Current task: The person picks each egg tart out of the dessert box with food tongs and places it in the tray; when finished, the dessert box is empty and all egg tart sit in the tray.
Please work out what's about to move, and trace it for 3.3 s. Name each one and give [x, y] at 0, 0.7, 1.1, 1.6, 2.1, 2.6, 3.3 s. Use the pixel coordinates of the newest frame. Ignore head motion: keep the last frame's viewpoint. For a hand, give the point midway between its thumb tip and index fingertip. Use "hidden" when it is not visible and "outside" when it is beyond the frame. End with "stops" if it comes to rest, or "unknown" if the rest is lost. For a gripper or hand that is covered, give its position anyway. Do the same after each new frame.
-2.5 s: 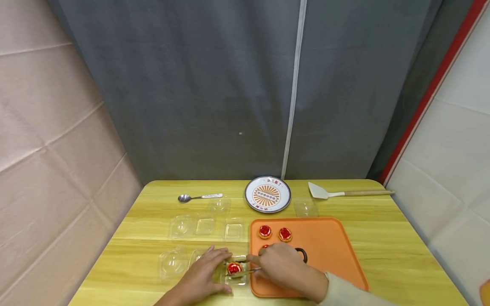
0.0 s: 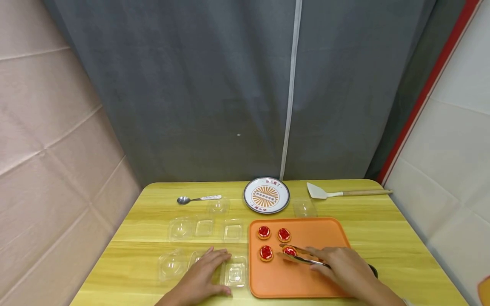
metal food tongs with black handle: [322, 261] [322, 262] [323, 261] [328, 261] [342, 256] [360, 248] [375, 249]
right hand: [307, 263] [308, 263] [310, 263] [314, 263] [333, 254] [360, 242] [373, 242]

